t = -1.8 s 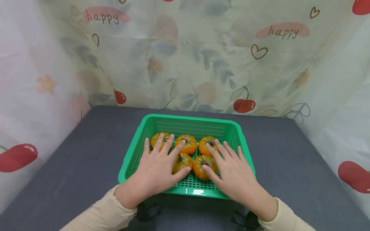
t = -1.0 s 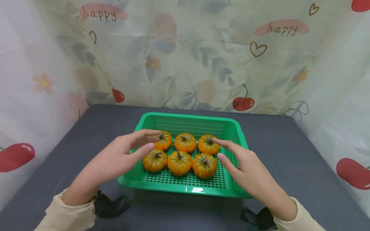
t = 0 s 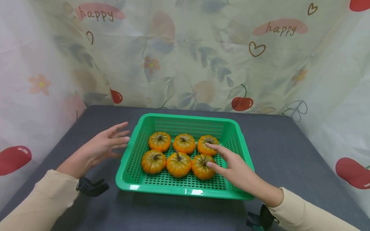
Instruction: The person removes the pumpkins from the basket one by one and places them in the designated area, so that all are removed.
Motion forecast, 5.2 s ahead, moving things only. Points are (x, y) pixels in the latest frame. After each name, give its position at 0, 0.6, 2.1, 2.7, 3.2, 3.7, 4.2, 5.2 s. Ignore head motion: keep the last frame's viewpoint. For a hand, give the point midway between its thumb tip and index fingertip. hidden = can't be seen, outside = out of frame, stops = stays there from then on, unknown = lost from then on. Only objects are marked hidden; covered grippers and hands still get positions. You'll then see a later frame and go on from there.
small orange pumpkin: (204, 167) (204, 167) (204, 169) (204, 171) (207, 170) (215, 155) (235, 134) (263, 131)
right hand: (205, 152) (201, 159) (199, 167) (199, 168) (202, 166) (210, 151) (231, 131) (259, 126)

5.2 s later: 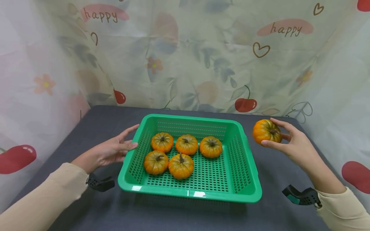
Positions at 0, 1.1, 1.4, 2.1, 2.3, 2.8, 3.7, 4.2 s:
small orange pumpkin: (267, 133) (262, 147) stops
right hand: (263, 128) (255, 141) (254, 144) (253, 144) (252, 144) (253, 144) (254, 141) (262, 117)

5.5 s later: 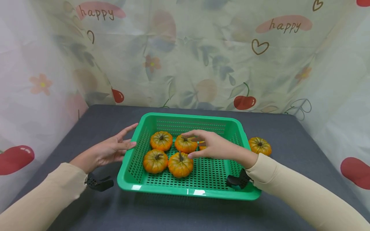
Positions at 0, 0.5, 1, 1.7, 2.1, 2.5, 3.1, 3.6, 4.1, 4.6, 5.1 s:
small orange pumpkin: (180, 165) (180, 165) (180, 167) (181, 168) (188, 159) (196, 145) (221, 128) (252, 120) (280, 122) (288, 134) (285, 144)
right hand: (185, 144) (180, 154) (179, 163) (180, 164) (186, 156) (194, 143) (218, 126) (250, 117) (276, 120) (282, 130) (280, 140)

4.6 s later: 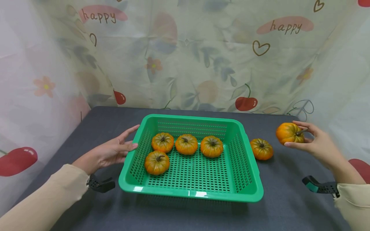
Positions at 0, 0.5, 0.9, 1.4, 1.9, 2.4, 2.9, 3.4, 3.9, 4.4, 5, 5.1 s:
small orange pumpkin: (290, 135) (287, 145) (285, 150) stops
right hand: (284, 131) (282, 141) (280, 146) (279, 146) (278, 146) (278, 145) (278, 145) (279, 144) (284, 143) (292, 123) (258, 102) (246, 99)

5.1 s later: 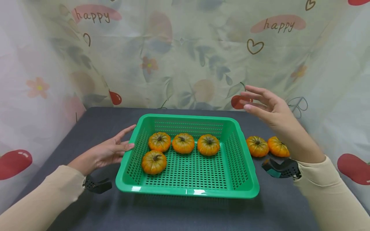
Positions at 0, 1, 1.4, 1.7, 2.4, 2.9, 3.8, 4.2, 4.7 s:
small orange pumpkin: (154, 162) (154, 162) (154, 162) (154, 164) (154, 166) (158, 165) (187, 140) (209, 124) (240, 112)
right hand: (241, 98) (163, 141) (160, 154) (157, 158) (153, 163) (156, 161) (185, 138) (206, 122) (238, 111)

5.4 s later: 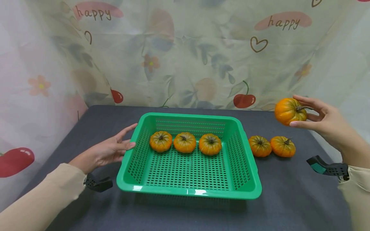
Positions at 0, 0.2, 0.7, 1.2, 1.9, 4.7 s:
small orange pumpkin: (290, 112) (298, 116) (312, 129) (314, 141) (308, 150) (308, 149)
right hand: (287, 110) (294, 115) (307, 125) (307, 135) (302, 143) (310, 125)

